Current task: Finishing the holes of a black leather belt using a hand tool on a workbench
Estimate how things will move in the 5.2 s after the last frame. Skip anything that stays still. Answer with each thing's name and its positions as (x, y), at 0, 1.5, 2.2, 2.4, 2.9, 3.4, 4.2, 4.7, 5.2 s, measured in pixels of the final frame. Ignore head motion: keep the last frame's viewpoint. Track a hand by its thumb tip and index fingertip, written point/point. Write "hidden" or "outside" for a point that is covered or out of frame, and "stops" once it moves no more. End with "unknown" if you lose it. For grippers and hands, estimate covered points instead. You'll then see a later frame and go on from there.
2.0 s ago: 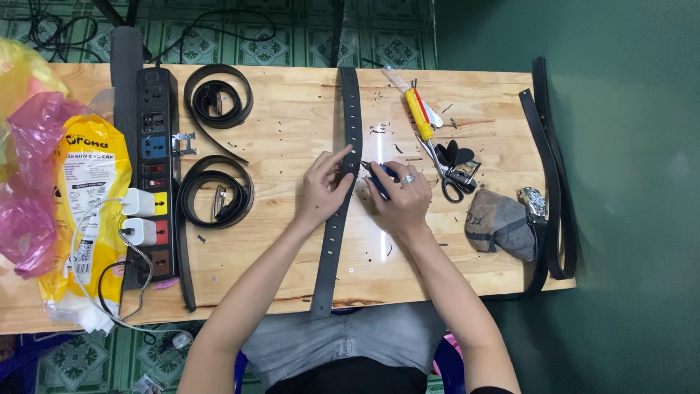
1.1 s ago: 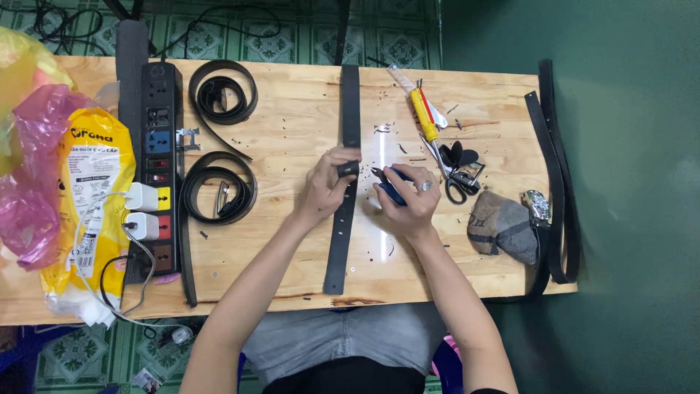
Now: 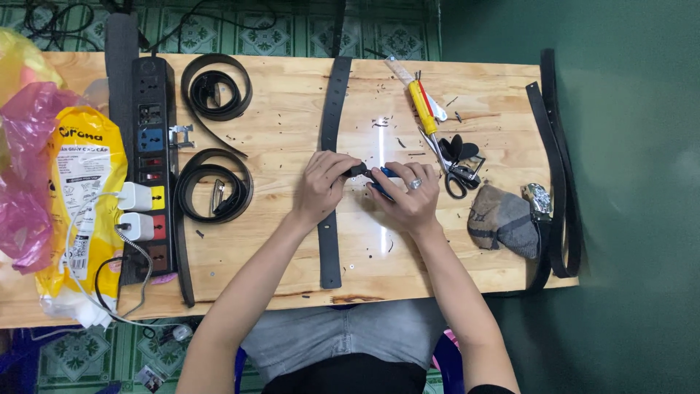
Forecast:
black leather belt strap with punched holes: (352, 172) (354, 168) (353, 168) (350, 166) (354, 166) (350, 164) (331, 181) (340, 194) (338, 187)
blue-handled cutting pliers: (381, 181) (383, 179) (384, 180) (386, 180) (384, 178) (388, 179) (383, 172) (400, 180) (388, 180)
left hand: (352, 169)/(361, 162) (356, 169)/(364, 157) (357, 170)/(363, 157) (356, 167)/(361, 153) (357, 168)/(364, 154) (356, 166)/(359, 147) (335, 153)/(338, 143) (342, 172)/(354, 159) (338, 165)/(349, 153)
right hand: (372, 181)/(371, 171) (370, 182)/(371, 167) (370, 178)/(375, 166) (371, 178)/(377, 163) (372, 177)/(374, 165) (372, 175)/(379, 161) (372, 174)/(379, 160) (393, 178)/(399, 166) (381, 183)/(381, 174)

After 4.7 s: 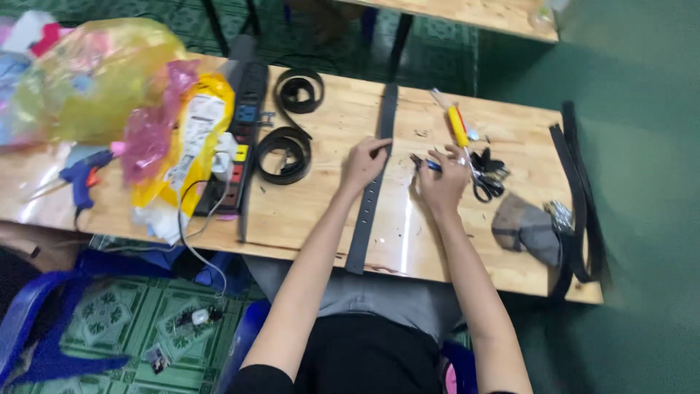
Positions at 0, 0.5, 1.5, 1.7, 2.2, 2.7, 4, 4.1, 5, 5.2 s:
black leather belt strap with punched holes: (378, 170) (377, 166) (376, 162) (389, 165) (388, 160) (380, 146) (386, 121) (386, 123) (389, 133) (391, 129)
blue-handled cutting pliers: (430, 165) (419, 165) (418, 150) (427, 152) (424, 142) (425, 127) (417, 103) (416, 105) (416, 127) (421, 123)
left hand: (383, 150)/(394, 141) (380, 149)/(390, 139) (376, 146)/(369, 122) (392, 148)/(383, 125) (394, 145)/(398, 132) (383, 130)/(389, 124) (393, 103)/(400, 98) (394, 103)/(401, 100) (395, 121)/(403, 122) (395, 117)/(402, 117)
right hand: (424, 163)/(430, 152) (413, 168)/(414, 159) (415, 156)/(414, 135) (426, 155)/(425, 135) (418, 142)/(418, 124) (419, 129)/(420, 112) (407, 104)/(411, 89) (408, 106)/(411, 91) (407, 126)/(409, 118) (413, 122)/(415, 111)

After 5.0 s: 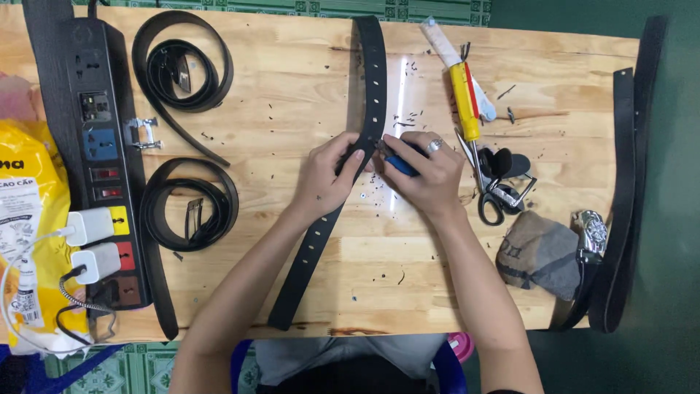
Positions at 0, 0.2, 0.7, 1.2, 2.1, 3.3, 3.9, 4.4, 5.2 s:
left hand: (362, 150)/(374, 151) (360, 146)/(372, 145) (363, 149)/(373, 147) (362, 150)/(374, 147) (362, 148)/(375, 141) (363, 148)/(376, 136) stops
right hand: (382, 152)/(385, 141) (392, 146)/(394, 132) (389, 150)/(385, 139) (396, 149)/(397, 137) (390, 152)/(391, 140) (395, 151)/(398, 134) (390, 153)/(390, 139) (391, 150)/(396, 136) (393, 148)/(398, 134)

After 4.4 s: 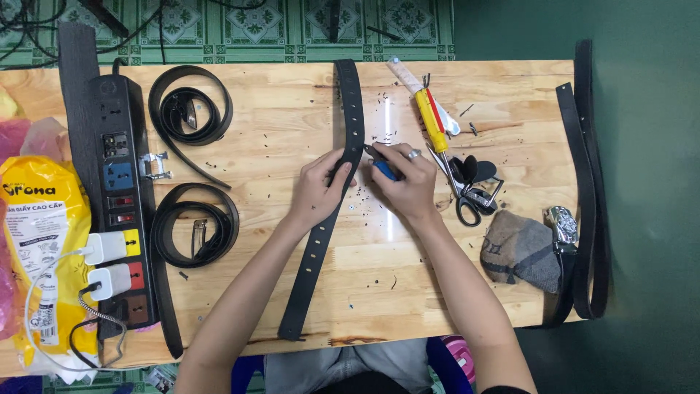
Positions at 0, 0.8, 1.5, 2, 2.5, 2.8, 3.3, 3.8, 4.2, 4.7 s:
left hand: (347, 163)/(357, 148) (348, 164)/(356, 149) (346, 164)/(352, 144) (345, 163)/(345, 140) (344, 160)/(349, 150) (343, 162)/(348, 151) (350, 160)/(345, 162) (336, 153)/(347, 166) (338, 160)/(352, 169) (341, 168)/(349, 167)

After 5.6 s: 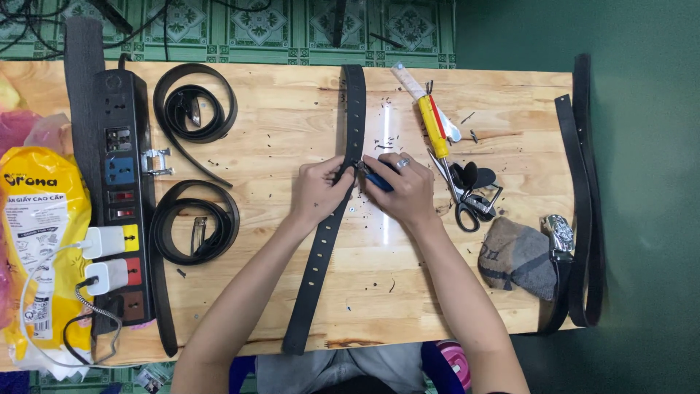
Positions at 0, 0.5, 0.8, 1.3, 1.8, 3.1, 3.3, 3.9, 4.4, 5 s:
black leather belt strap with punched holes: (343, 197) (346, 198) (345, 197) (345, 197) (334, 200) (332, 205) stops
left hand: (345, 171)/(352, 161) (351, 170)/(359, 164) (348, 171)/(356, 167) (350, 169)/(357, 164) (346, 157)/(348, 158) (351, 166)/(358, 159) stops

